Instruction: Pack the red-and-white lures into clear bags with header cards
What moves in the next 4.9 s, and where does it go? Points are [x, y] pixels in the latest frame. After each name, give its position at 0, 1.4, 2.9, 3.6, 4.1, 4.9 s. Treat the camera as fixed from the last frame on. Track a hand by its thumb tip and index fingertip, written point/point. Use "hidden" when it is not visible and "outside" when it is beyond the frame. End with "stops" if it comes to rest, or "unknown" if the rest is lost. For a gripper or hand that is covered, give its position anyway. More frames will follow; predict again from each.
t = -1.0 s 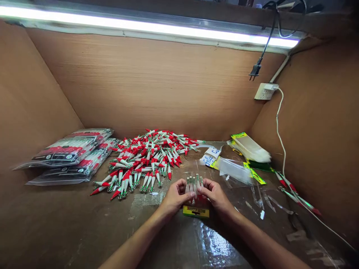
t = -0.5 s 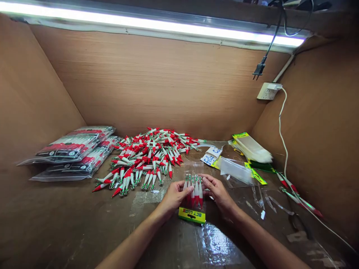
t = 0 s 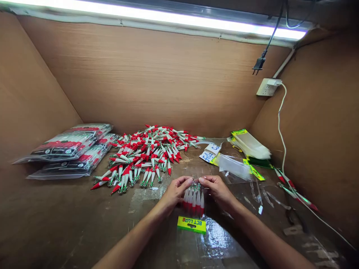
clear bag of lures with yellow header card: [193, 205] [192, 217] [192, 229] [198, 219] [197, 214] [196, 219]
left hand: [193, 180]/[195, 184] [192, 183]/[193, 187] [198, 191]/[203, 192] [194, 183]/[195, 180] [194, 181]/[195, 180] [191, 189]/[191, 186]
right hand: [200, 180]/[197, 186] [196, 184]/[196, 183] [198, 185]/[195, 177] unknown

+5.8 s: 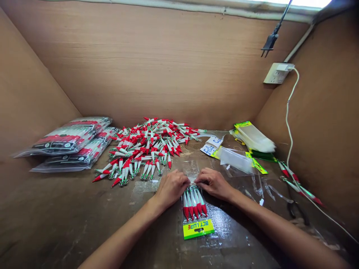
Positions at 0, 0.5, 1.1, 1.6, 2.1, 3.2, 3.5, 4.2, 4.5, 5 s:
clear bag of lures with yellow header card: [195, 211] [198, 217] [199, 219] [196, 219] [196, 205] hidden hidden hidden hidden hidden
folded white card sleeve with blue lettering: [211, 146] [211, 146] [211, 146] [211, 146] [211, 146] [210, 146] [203, 143] [172, 181] [172, 179] [174, 181]
left hand: [188, 183]/[190, 186] [193, 208]/[192, 187] [193, 210]/[191, 197] [185, 211]/[176, 187] [192, 194]/[190, 183] unknown
right hand: [199, 184]/[195, 183] [201, 191]/[195, 189] [210, 205]/[197, 196] [218, 192]/[211, 191] [206, 186]/[201, 183] [223, 150]/[214, 140] [213, 149]/[204, 142] [196, 138]/[197, 138] [186, 130]/[188, 130] [187, 133]/[189, 136]

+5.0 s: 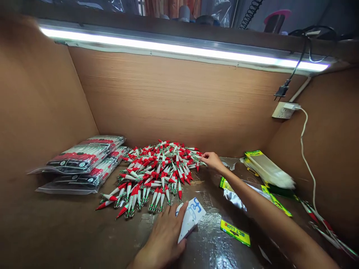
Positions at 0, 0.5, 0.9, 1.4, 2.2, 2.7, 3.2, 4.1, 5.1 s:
folded white card sleeve with blue lettering: [191, 217] [195, 223] [192, 231] [200, 231] [200, 231] [200, 231] [200, 231] [192, 227] [189, 227]
red-and-white lure: [199, 158] [203, 162] [205, 163] [197, 207] [194, 216] [190, 208] [197, 212] hidden [193, 236]
left hand: [182, 240]/[188, 204] [186, 241]/[194, 208] [180, 250]/[195, 211] [198, 213]/[201, 203] [201, 219]/[204, 227] [193, 206]/[196, 200] [198, 210]/[202, 205] [185, 249]/[188, 209] [176, 244]/[185, 210]
right hand: [201, 158]/[202, 161] [205, 165]/[206, 168] [211, 166]/[210, 172] [209, 216]/[205, 227] [197, 206]/[196, 212] unknown

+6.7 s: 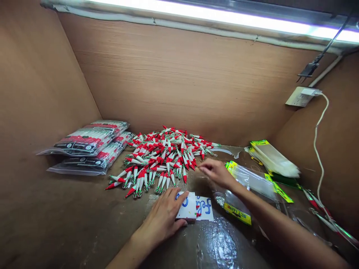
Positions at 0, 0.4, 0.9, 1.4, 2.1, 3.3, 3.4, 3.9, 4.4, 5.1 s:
red-and-white lure: hidden [185, 143] [209, 136] [207, 201] [198, 204] stops
red-and-white lure: hidden hidden hidden hidden hidden [203, 140] [206, 150] [224, 169] [228, 179] [215, 194]
red-and-white lure: hidden hidden hidden hidden hidden [200, 151] [204, 158] [224, 176] stops
right hand: [200, 169]/[196, 169] [185, 146]/[185, 148] [207, 141]/[204, 141] [217, 204]/[212, 205] [199, 204]/[196, 205] [202, 143]/[201, 146] [206, 153]/[206, 156] [226, 171]/[220, 173] [231, 186]/[224, 181] [226, 201]/[219, 198]

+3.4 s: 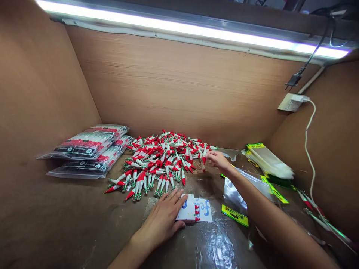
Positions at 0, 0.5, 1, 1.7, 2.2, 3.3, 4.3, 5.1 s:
red-and-white lure: [205, 153] [225, 171] [231, 181] [216, 194] [209, 198] [204, 200] stops
red-and-white lure: [202, 161] [221, 177] [221, 177] [221, 177] [221, 177] hidden [216, 196] [207, 204]
right hand: [205, 156]/[205, 158] [223, 172]/[218, 175] [229, 187]/[222, 183] [224, 202]/[218, 200] [215, 200]/[211, 198] unknown

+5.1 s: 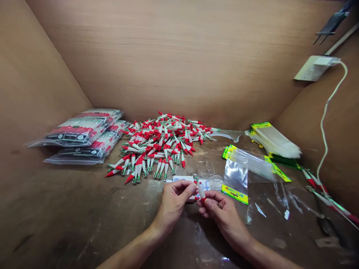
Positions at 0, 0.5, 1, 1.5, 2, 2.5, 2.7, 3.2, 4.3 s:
folded white card sleeve with blue lettering: [190, 185] [190, 185] [192, 188] [196, 194] [199, 197] [199, 196] [200, 197] [201, 200] [210, 210]
empty clear bag with yellow header card: [236, 182] [236, 182] [236, 182] [236, 182] [236, 182] [236, 182] [236, 182] [236, 182] [257, 216]
red-and-white lure: [200, 191] [206, 186] [215, 176] [208, 185] [207, 185] [206, 184] [206, 185] [206, 188] hidden
left hand: [197, 185]/[199, 188] [185, 178]/[188, 186] [183, 202]/[186, 176] [185, 208]/[191, 179] [186, 210]/[194, 185] [187, 208]/[196, 187] [187, 208]/[197, 186] [193, 212]/[201, 192] [227, 165]/[220, 169]
right hand: [205, 200]/[200, 196] [212, 195]/[206, 192] [221, 184]/[216, 179] [215, 186]/[211, 185] [208, 185]/[205, 185] [208, 183]/[205, 182] [207, 185]/[209, 184] [208, 184]/[203, 182] [245, 170]/[241, 158]

